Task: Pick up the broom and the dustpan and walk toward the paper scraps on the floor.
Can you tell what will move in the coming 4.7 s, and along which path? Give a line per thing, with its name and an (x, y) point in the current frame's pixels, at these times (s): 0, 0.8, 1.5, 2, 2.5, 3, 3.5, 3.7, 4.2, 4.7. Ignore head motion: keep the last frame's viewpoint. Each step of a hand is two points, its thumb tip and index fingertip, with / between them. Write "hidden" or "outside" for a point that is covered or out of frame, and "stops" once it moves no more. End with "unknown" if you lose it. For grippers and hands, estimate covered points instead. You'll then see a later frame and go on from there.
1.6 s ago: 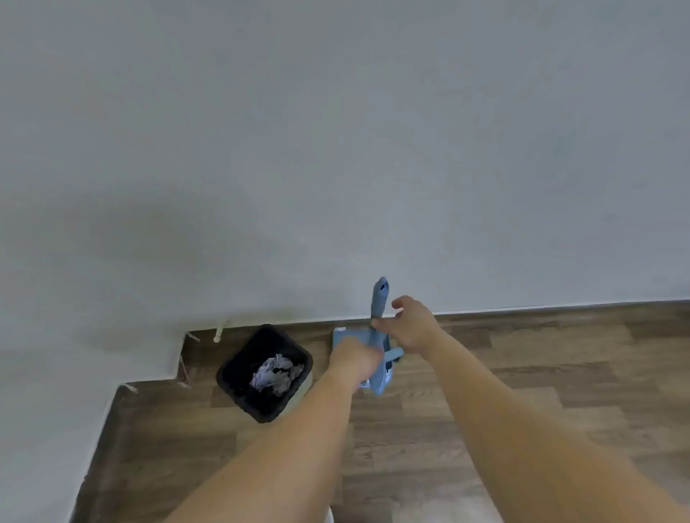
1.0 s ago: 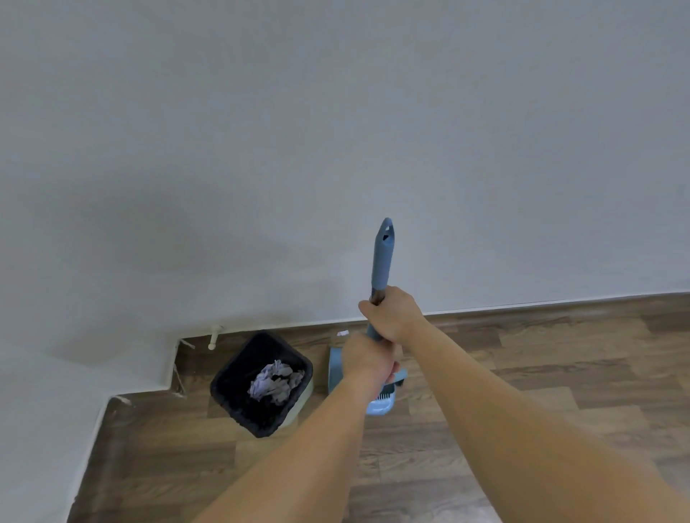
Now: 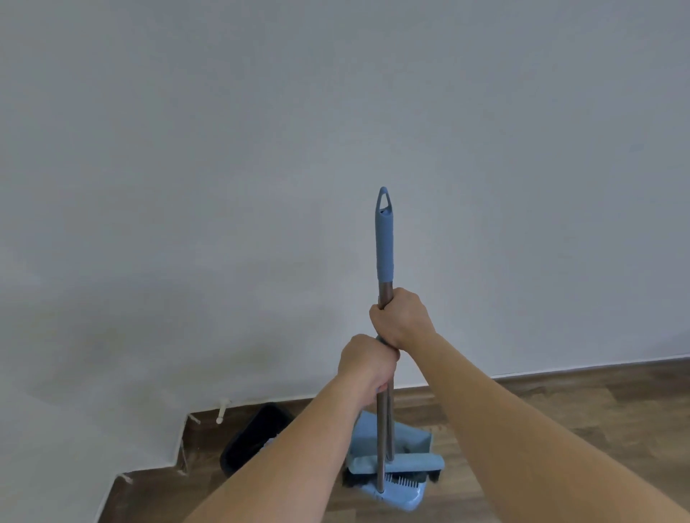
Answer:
blue broom with metal handle: (387, 345) (414, 284) (464, 337) (477, 363) (585, 363) outside outside outside hidden hidden
blue long-handled dustpan: (388, 444) (410, 430) (418, 483) (421, 505) (473, 490) outside outside outside outside outside
left hand: (385, 356)/(394, 359) (418, 297)/(422, 305) (447, 324)/(441, 336) (439, 353)/(435, 357) (540, 346)/(536, 354) (685, 433)/(665, 427) outside outside unknown
right hand: (381, 308)/(384, 314) (399, 235)/(404, 247) (479, 276)/(460, 307) (478, 296)/(476, 320) (621, 289)/(585, 311) outside outside unknown

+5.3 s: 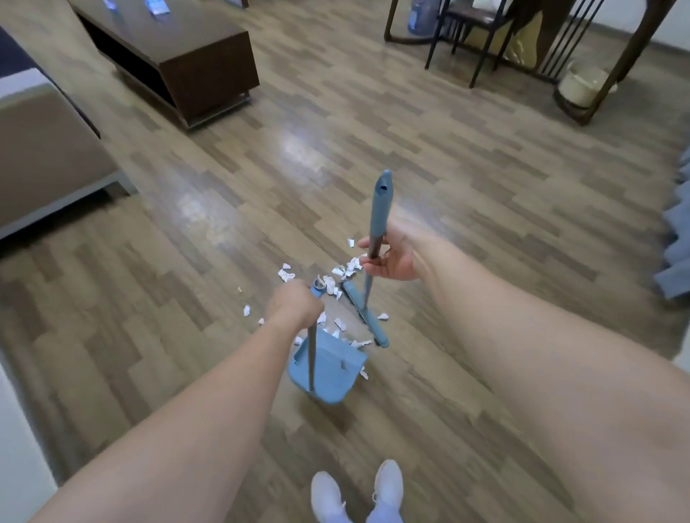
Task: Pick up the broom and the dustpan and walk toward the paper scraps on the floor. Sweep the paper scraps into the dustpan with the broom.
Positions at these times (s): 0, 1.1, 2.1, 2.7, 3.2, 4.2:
blue broom with metal handle: (371, 272) (392, 317) (344, 349) (361, 332) (331, 337) (316, 339)
blue long-handled dustpan: (325, 364) (332, 367) (313, 351) (305, 358) (297, 357) (290, 352)
white paper scraps: (332, 289) (332, 289) (313, 292) (307, 305) (308, 307) (294, 295)
left hand: (305, 305)/(311, 306) (304, 336)/(303, 344) (285, 329)/(284, 341) (287, 321)/(286, 328) (272, 319)/(272, 329) (263, 320)/(264, 323)
right hand: (369, 238)/(361, 250) (390, 329)/(393, 326) (349, 374)/(342, 370) (358, 357)/(361, 357) (337, 362)/(326, 359) (340, 355)/(346, 357)

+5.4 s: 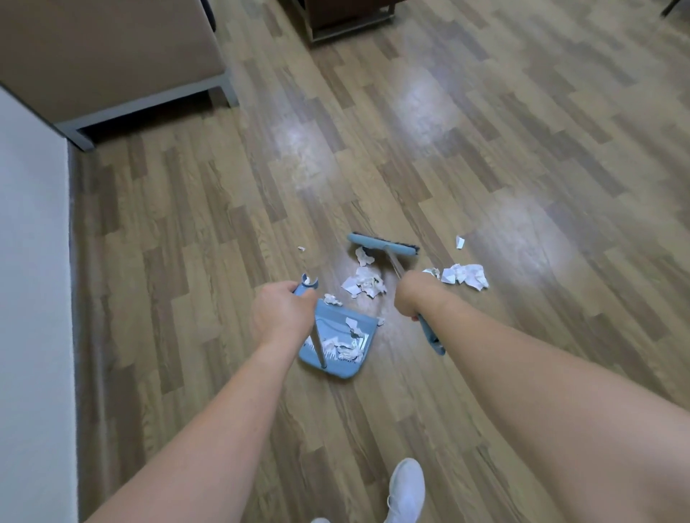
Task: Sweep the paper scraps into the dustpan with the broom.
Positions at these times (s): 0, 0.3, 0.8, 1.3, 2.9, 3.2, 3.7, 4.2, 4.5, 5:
blue broom with metal handle: (397, 267) (389, 281) (382, 322) (345, 270) (290, 356) (267, 371) (232, 377) (188, 440) (203, 443) (282, 370)
blue long-handled dustpan: (336, 339) (342, 329) (339, 342) (316, 359) (191, 456) (179, 452) (176, 440) (165, 460) (180, 448) (261, 384)
white paper scraps: (364, 286) (365, 282) (344, 333) (195, 443) (195, 443) (195, 443) (187, 429) (171, 453) (193, 443) (270, 369)
left hand: (301, 297)/(296, 310) (315, 272)/(315, 282) (315, 287)/(312, 297) (258, 323)/(259, 336) (124, 415)/(136, 427) (117, 413)/(129, 422) (97, 407)/(110, 417) (102, 413)/(111, 425) (137, 405)/(129, 430) (215, 336)/(222, 347)
right hand: (414, 306)/(413, 310) (402, 312)/(402, 320) (425, 333)/(420, 343) (366, 293)/(366, 299) (306, 381)/(302, 381) (290, 382)/(277, 389) (250, 397)/(244, 400) (216, 458)/(202, 477) (238, 446)/(227, 462) (316, 378)/(303, 398)

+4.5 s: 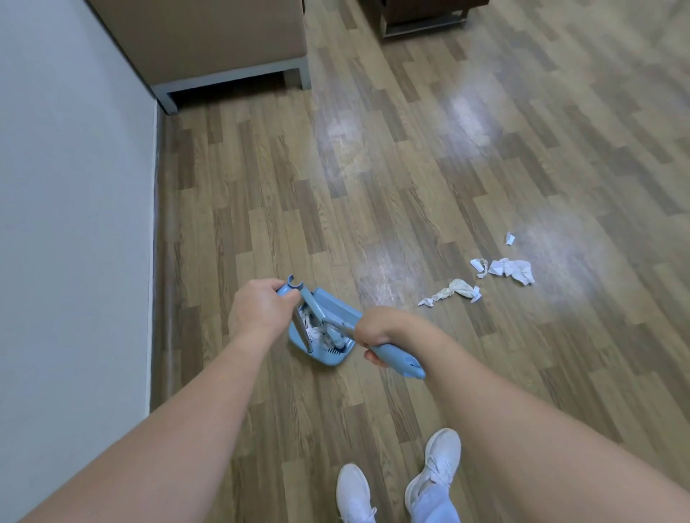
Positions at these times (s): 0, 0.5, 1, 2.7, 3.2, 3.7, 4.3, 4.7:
blue broom with metal handle: (345, 328) (427, 272) (527, 266) (564, 237) (562, 220) (516, 249) (518, 254) (495, 260)
blue long-handled dustpan: (322, 331) (395, 289) (468, 279) (503, 255) (481, 248) (466, 254) (449, 280) (437, 276)
white paper scraps: (325, 334) (392, 286) (455, 277) (479, 259) (479, 259) (466, 256) (459, 275) (446, 270)
left hand: (291, 294)/(288, 309) (366, 245)/(365, 257) (444, 237)/(435, 250) (496, 192)/(492, 200) (484, 187)/(475, 199) (471, 202)/(463, 211) (458, 219)/(450, 230) (449, 209)/(439, 218)
right hand: (370, 336)/(367, 342) (450, 284)/(448, 292) (555, 277)/(553, 282) (561, 253)/(548, 247) (558, 241)/(558, 236) (525, 267)/(520, 272) (525, 272)/(520, 280) (488, 272)/(482, 266)

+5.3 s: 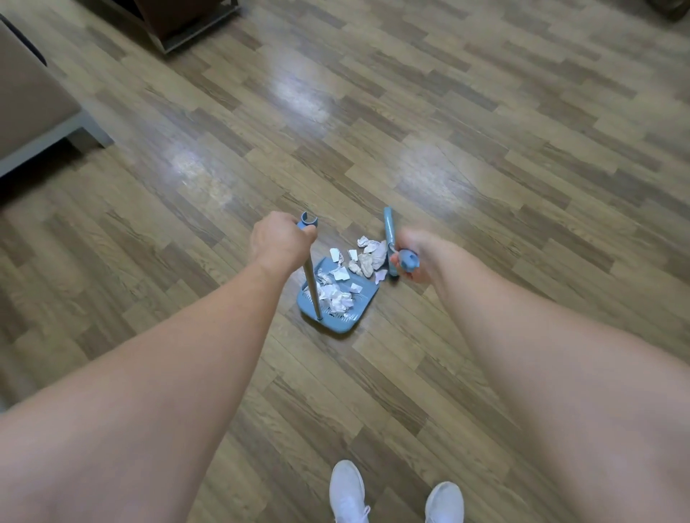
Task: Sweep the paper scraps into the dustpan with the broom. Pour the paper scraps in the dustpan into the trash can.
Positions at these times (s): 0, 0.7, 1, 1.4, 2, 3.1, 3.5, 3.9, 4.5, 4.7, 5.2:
blue broom with metal handle: (392, 246) (354, 268) (359, 275) (351, 266) (343, 285) (321, 325) (328, 289) (359, 258) (494, 83) outside outside
blue long-handled dustpan: (336, 295) (333, 295) (329, 296) (323, 299) (319, 302) (293, 320) (311, 318) (335, 310) (488, 296) (508, 274) (268, 262)
white paper scraps: (345, 284) (335, 288) (329, 292) (324, 291) (320, 303) (298, 318) (315, 315) (341, 308) (584, 316) hidden (262, 248)
left hand: (308, 226)/(300, 243) (309, 227)/(305, 242) (307, 236)/(303, 249) (282, 243)/(279, 255) (286, 247)/(283, 259) (291, 275)/(300, 270) (288, 260)/(296, 256) (305, 227)/(310, 230) outside unknown
right hand: (398, 243)/(398, 244) (371, 264)/(359, 268) (388, 267)/(381, 277) (359, 268)/(354, 276) (364, 282)/(366, 291) (317, 313)/(311, 324) (337, 282)/(328, 286) (350, 249)/(345, 255) outside unknown

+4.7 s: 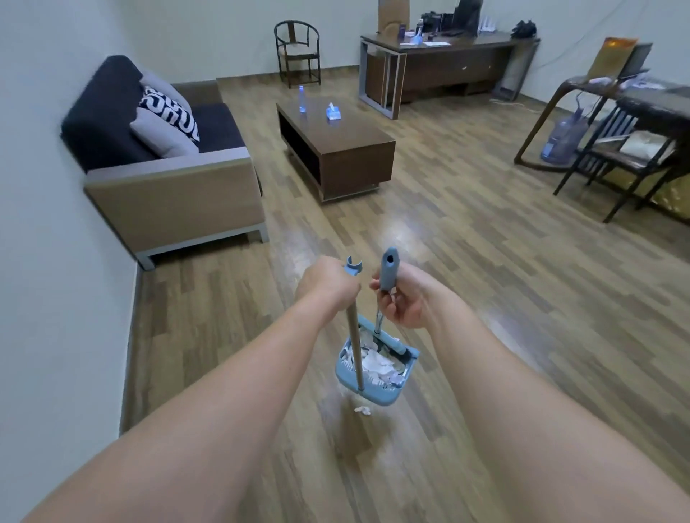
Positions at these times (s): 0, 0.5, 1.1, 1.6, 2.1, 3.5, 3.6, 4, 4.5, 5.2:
blue broom with metal handle: (381, 313) (334, 295) (355, 332) (373, 383) (375, 422) (299, 407) (283, 405) (225, 441) outside outside
blue long-handled dustpan: (374, 367) (332, 345) (345, 374) (347, 433) (345, 452) (282, 438) (267, 438) (218, 484) outside outside
white paper scraps: (376, 366) (334, 343) (347, 372) (349, 429) (346, 449) (280, 437) (265, 437) (218, 481) outside outside
left hand: (347, 282)/(350, 284) (301, 272)/(304, 275) (314, 339)/(316, 342) (323, 409)/(329, 407) (321, 434)/(326, 432) (236, 435)/(244, 433) (217, 437)/(226, 440) (141, 508)/(155, 499) outside outside
right hand: (372, 280)/(373, 290) (322, 264)/(323, 271) (355, 313)/(353, 314) (378, 373)/(378, 374) (388, 433)/(382, 432) (320, 406)/(316, 414) (305, 403)/(298, 411) (239, 431)/(238, 434) (181, 506)/outside outside

